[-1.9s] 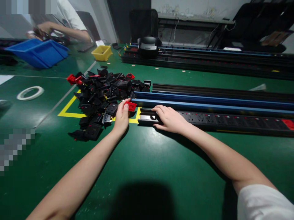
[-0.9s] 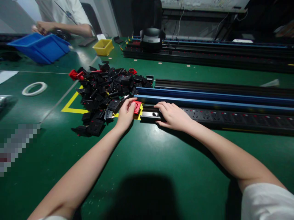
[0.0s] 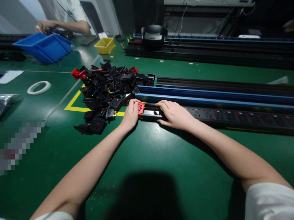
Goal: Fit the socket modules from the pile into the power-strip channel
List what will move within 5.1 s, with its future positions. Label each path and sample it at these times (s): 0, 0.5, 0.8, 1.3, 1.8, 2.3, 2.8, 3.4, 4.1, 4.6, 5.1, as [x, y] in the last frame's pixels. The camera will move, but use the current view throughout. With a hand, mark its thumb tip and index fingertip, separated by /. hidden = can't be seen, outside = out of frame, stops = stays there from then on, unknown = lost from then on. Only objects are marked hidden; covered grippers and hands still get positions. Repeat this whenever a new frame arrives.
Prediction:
red socket module: [141, 108] [147, 110] [153, 110] [156, 110] [154, 109] [154, 108] [158, 108] [162, 108] stops
left hand: [137, 102]/[140, 104] [145, 105]/[140, 109] [149, 108]/[145, 109] [148, 107]/[143, 109] [147, 107]/[143, 109] [144, 105]/[140, 107] [142, 104]/[138, 108] [142, 103]/[141, 112] [130, 104]/[127, 99] [130, 106]/[127, 96] [131, 106]/[128, 99]
right hand: [159, 119]/[156, 106] [159, 119]/[156, 100] [159, 119]/[154, 102] [159, 121]/[154, 108] [159, 120]/[150, 111] [158, 120]/[146, 111] [158, 120]/[155, 114] [158, 119]/[159, 115] stops

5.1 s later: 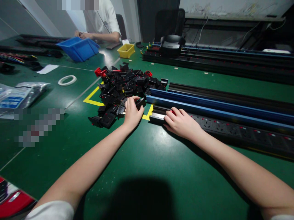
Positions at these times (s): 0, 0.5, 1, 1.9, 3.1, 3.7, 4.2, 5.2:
black socket module: [141, 103] [145, 105] [145, 105] [146, 103] [148, 111] [150, 110] [152, 111] [156, 111]
left hand: [141, 107]/[139, 100] [146, 109]/[147, 101] [145, 110]/[145, 101] [148, 103]/[144, 96] [147, 103]/[149, 103] [147, 104]/[149, 105] [149, 106]/[153, 105] [156, 111]/[153, 105]
right hand: [165, 123]/[167, 120] [165, 123]/[167, 120] [165, 123]/[167, 120] [166, 124]/[164, 116] [166, 124]/[168, 108] stops

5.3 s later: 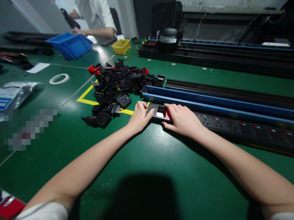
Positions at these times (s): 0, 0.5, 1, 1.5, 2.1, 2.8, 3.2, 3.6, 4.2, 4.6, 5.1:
black socket module: [153, 109] [153, 109] [161, 111] [160, 111] [161, 109] hidden hidden hidden hidden hidden hidden
black socket module: [124, 101] [124, 101] [124, 101] [124, 101] [124, 101] [124, 101] [124, 101] [124, 101] [133, 103] stops
left hand: [153, 109]/[148, 108] [153, 109]/[147, 112] [157, 115]/[154, 109] [160, 120]/[158, 108] [143, 101]/[145, 104] [144, 104]/[144, 102] [113, 92]/[111, 86] [119, 96]/[117, 89] [128, 96]/[128, 90] [143, 109]/[148, 107] [131, 103]/[134, 100]
right hand: [163, 122]/[165, 105] [163, 122]/[165, 105] [163, 122]/[165, 105] [163, 122]/[165, 105] [165, 122]/[153, 112] [165, 122]/[158, 112] stops

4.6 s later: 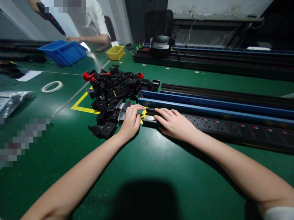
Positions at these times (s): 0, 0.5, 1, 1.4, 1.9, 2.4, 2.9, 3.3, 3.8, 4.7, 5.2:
black socket module: [129, 109] [130, 109] [131, 108] [134, 110] [137, 112] [140, 117] [141, 116] [142, 114] [142, 113] [146, 114] [150, 115]
left hand: [139, 114]/[144, 112] [128, 109]/[130, 105] [133, 111]/[132, 101] [136, 111]/[136, 104] [140, 113]/[140, 106] [138, 109]/[142, 111] [138, 108]/[142, 111] [139, 107]/[142, 108] [138, 106]/[142, 107] [141, 109]/[144, 106] [147, 113]/[147, 109]
right hand: [161, 126]/[155, 117] [161, 126]/[156, 118] [161, 126]/[156, 118] [161, 126]/[156, 118] [161, 127]/[157, 118] [161, 126]/[157, 117] [161, 127]/[156, 117] [161, 126]/[152, 115] [161, 126]/[152, 111] [161, 126]/[157, 106] [161, 126]/[158, 106]

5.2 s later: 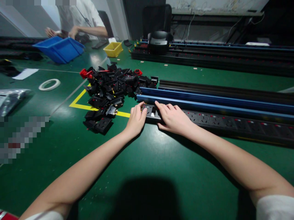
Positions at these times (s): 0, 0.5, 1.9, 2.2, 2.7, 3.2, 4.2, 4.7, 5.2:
black socket module: [148, 111] [153, 112] [155, 110] [156, 112] hidden hidden [162, 113] hidden hidden
pile of socket modules: [110, 93] [110, 93] [110, 93] [110, 93] [110, 93] [110, 93] [109, 88] [117, 96] [117, 101]
left hand: [146, 109]/[145, 105] [148, 109]/[144, 115] [134, 104]/[134, 106] [135, 104]/[135, 106] [146, 90]/[151, 88] [149, 86]/[152, 84] [133, 99]/[133, 102] [128, 65]/[129, 59] [133, 77]/[133, 81]
right hand: [159, 122]/[156, 102] [159, 122]/[156, 102] [156, 121]/[143, 112] [155, 121]/[150, 115] [155, 121]/[152, 113] [156, 121]/[153, 113] [145, 75]/[155, 71] [133, 69]/[138, 69] [135, 73]/[137, 74]

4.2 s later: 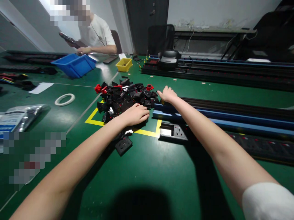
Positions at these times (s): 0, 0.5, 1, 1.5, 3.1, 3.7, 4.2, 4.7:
pile of socket modules: [126, 105] [129, 110] [129, 115] [128, 117] [124, 119] [127, 120] [124, 120] [115, 122]
left hand: [149, 116]/[148, 119] [142, 82]/[142, 76] [146, 93]/[144, 96] [131, 85]/[128, 75] [108, 90]/[109, 88] [125, 88]/[124, 84] [123, 94]/[122, 96] [147, 110]/[148, 107]
right hand: [158, 92]/[167, 86] [146, 85]/[149, 84] [147, 89]/[149, 90] [136, 91]/[135, 92] [134, 93]/[132, 92] [135, 89]/[134, 91] [137, 93]/[140, 95] [134, 91]/[135, 91]

